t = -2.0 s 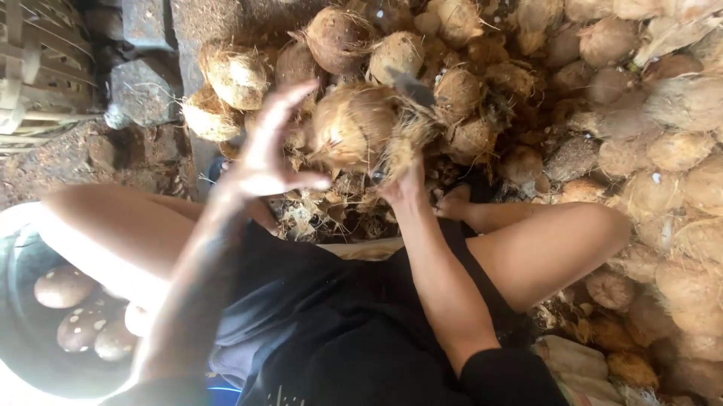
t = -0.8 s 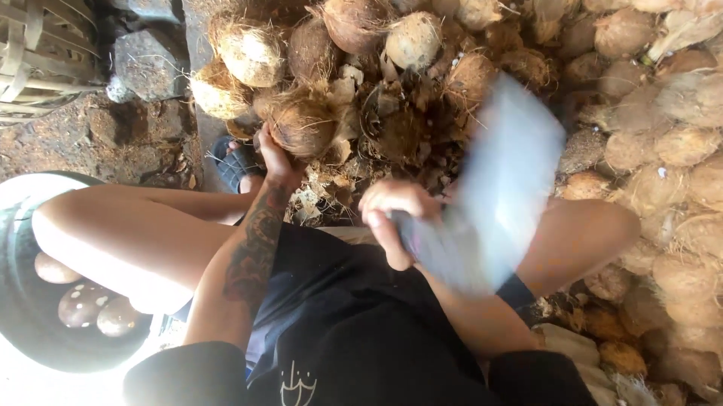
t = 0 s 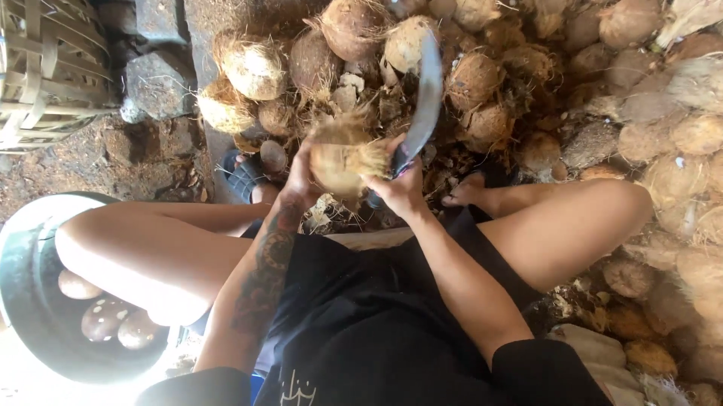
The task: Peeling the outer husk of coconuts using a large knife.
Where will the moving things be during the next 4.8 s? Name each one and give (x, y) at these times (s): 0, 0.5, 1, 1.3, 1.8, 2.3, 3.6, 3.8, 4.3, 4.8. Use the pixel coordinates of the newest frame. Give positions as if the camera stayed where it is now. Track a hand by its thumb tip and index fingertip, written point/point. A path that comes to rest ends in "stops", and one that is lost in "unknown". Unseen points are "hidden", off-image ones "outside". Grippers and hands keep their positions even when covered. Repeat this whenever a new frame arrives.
curved knife: (424, 113) (463, 108) (389, 129) (391, 132) (587, 122) (422, 119) (539, 193) (357, 178) (370, 181) (392, 196)
brown coconut: (339, 160) (336, 151) (350, 207) (344, 200) (297, 165) (368, 177) (305, 136) (309, 141) (312, 140) (316, 145)
tuft of husk fibre: (373, 159) (406, 138) (382, 181) (378, 181) (546, 115) (424, 103) stops
left hand: (316, 117)/(337, 128) (310, 125)/(331, 127) (351, 191)/(367, 170) (344, 206)/(360, 176) (289, 178)/(290, 166) (391, 209)/(383, 189) (265, 123)/(295, 116) (279, 126)/(299, 120) (282, 125)/(306, 116) (287, 122)/(313, 119)
right hand: (359, 173)/(378, 153) (394, 163)/(420, 130) (377, 198)/(387, 167) (368, 201)/(374, 171) (519, 127)/(535, 137) (387, 166)/(407, 153) (403, 235)/(414, 234) (370, 228)/(385, 231) (372, 231)/(379, 233) (378, 235)/(382, 233)

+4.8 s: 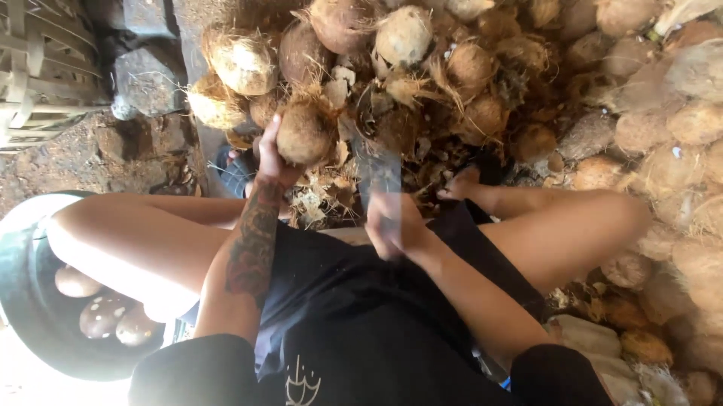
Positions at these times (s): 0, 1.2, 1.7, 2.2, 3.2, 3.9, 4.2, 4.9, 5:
curved knife: (381, 180) (524, 265) (375, 163) (346, 170) (358, 114) (355, 126) (442, 101) (466, 95) (452, 107)
brown coconut: (305, 133) (316, 127) (297, 132) (300, 129) (327, 170) (324, 192) (302, 205) (313, 134) (309, 122)
small round coconut piece: hidden hidden hidden hidden hidden (370, 170) (435, 129) (433, 107) (423, 107)
left hand: (275, 110)/(301, 107) (286, 112)/(314, 107) (269, 109)/(300, 108) (272, 100)/(302, 107) (306, 147)/(322, 149) (312, 155)/(325, 164) (303, 199)/(329, 202) (321, 135)/(306, 117) (322, 140)/(305, 118)
right hand: (369, 220)/(372, 218) (374, 301)/(381, 296) (376, 238)/(385, 245) (364, 210)/(371, 208) (342, 172)/(357, 148) (365, 173)/(367, 148) (430, 144)/(437, 130) (434, 117)/(442, 109) (428, 115)/(441, 109)

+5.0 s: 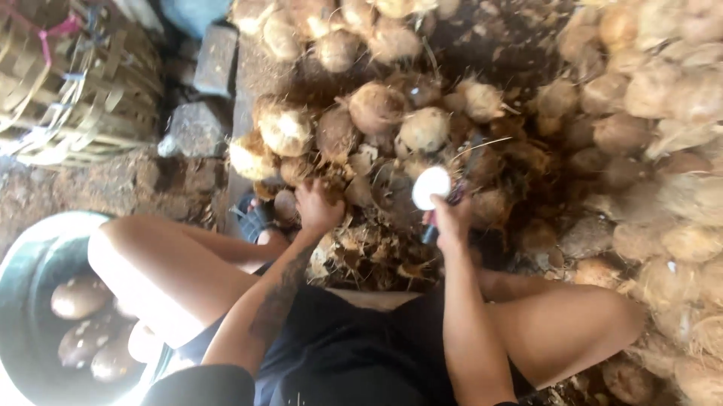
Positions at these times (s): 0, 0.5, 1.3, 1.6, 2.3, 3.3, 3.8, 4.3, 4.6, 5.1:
curved knife: (458, 189) (415, 203) (391, 233) (410, 247) (374, 240) (362, 240) (370, 234) (392, 219) (397, 199) (444, 195)
brown coconut: (328, 189) hidden hidden hidden hidden hidden hidden hidden (317, 213) (317, 213)
small round coconut piece: (432, 187) (365, 192) (354, 204) (346, 198) (346, 196) (342, 209) (340, 197) (336, 196) (370, 218) (388, 212)
left hand: (337, 206)/(324, 186) (352, 186)/(351, 184) (351, 194)/(350, 183) (345, 195)/(346, 183) (342, 168)/(359, 173) (333, 175)/(341, 192) (319, 168)/(339, 180) (321, 164)/(352, 177) (369, 186)/(383, 201) (388, 202)/(390, 215)
right hand: (436, 195)/(448, 190) (394, 212)/(397, 209) (391, 290)/(393, 295) (393, 293)/(398, 305) (373, 299)/(373, 298) (387, 294)/(389, 292) (373, 288)/(380, 294) (394, 285)/(393, 277) (362, 234)/(384, 219) (412, 220)/(418, 221)

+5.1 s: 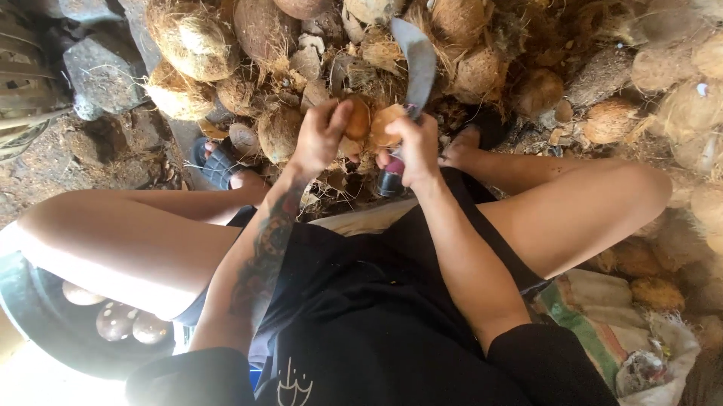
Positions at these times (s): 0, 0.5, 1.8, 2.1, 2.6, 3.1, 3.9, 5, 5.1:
curved knife: (418, 81) (468, 111) (389, 136) (377, 131) (407, 115) (419, 114) (394, 134) (382, 132) (386, 127)
small round coconut piece: (354, 117) (335, 101) (360, 102) (355, 99) (360, 108) (360, 91) (359, 105) (356, 96) (359, 99)
left hand: (350, 104)/(357, 120) (321, 89)/(323, 88) (351, 91)/(353, 112) (371, 108)/(356, 102) (357, 99)/(359, 101) (351, 85)/(346, 75) (345, 93)/(345, 91) (351, 83)/(338, 78) (356, 77)/(342, 71)
right hand: (383, 122)/(391, 121) (457, 120)/(450, 131) (405, 175)/(404, 175) (394, 173)/(397, 169) (434, 149)/(440, 145) (426, 166)/(432, 161) (410, 173)/(411, 170) (404, 168)/(413, 154) (414, 163)/(420, 150)

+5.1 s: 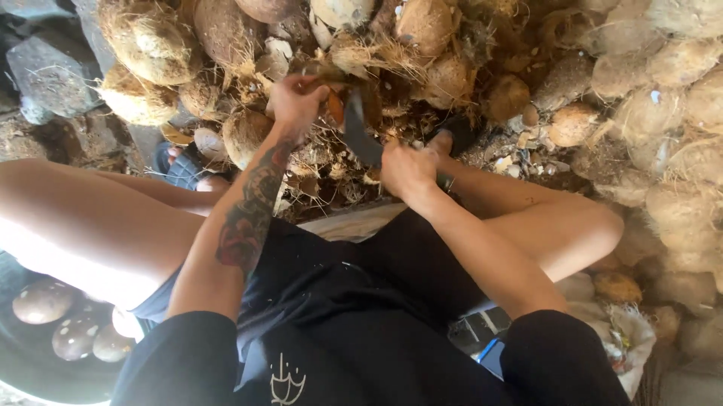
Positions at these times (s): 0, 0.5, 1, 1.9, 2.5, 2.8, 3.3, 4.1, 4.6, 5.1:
curved knife: (359, 133) (391, 113) (381, 126) (376, 134) (365, 131) (360, 127) (391, 118) (357, 114) (325, 10) (481, 149)
small round coconut piece: (331, 105) (340, 96) (336, 108) (338, 107) (333, 95) (338, 91) (333, 93) (326, 111) (300, 111) (285, 20)
left hand: (327, 83)/(313, 77) (342, 103)/(327, 71) (347, 107)/(333, 83) (341, 92)/(327, 83) (339, 101)/(335, 84) (341, 84)/(345, 94) (328, 84)/(334, 88) (323, 107)/(318, 86) (305, 112)/(294, 98) (285, 33)/(277, 25)
right hand: (388, 168)/(394, 155) (401, 163)/(407, 159) (393, 171)/(399, 160) (395, 177)/(398, 164) (384, 177)/(385, 170) (378, 177)/(383, 173) (385, 160)/(388, 154) (375, 161)/(376, 146) (359, 76)/(356, 44) (462, 165)/(484, 166)

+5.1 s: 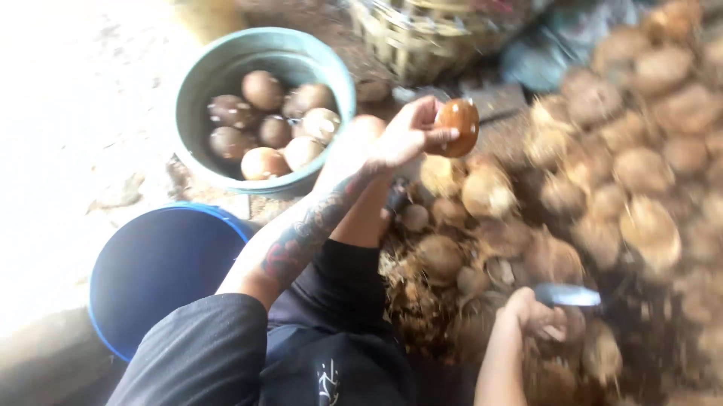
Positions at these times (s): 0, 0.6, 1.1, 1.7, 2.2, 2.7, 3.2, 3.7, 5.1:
curved knife: (561, 295) hidden hidden (448, 149) (442, 114) (458, 117) (507, 181) (423, 195) (460, 188)
brown coconut: (436, 257) (436, 257) (436, 257) (436, 257) (406, 167) (486, 214) (472, 203) (462, 207) (474, 207)
small round coconut piece: (455, 126) (400, 148) hidden hidden hidden hidden hidden hidden hidden
left hand: (451, 137)/(444, 125) (402, 151)/(391, 150) (393, 178)/(380, 169) (375, 151)/(363, 118) (358, 161)/(338, 119) (358, 130)/(377, 122) (336, 116)/(366, 106) (354, 128)/(376, 123) (338, 130)/(359, 124)
right hand: (524, 291)/(544, 302) (521, 348)/(539, 350) unknown

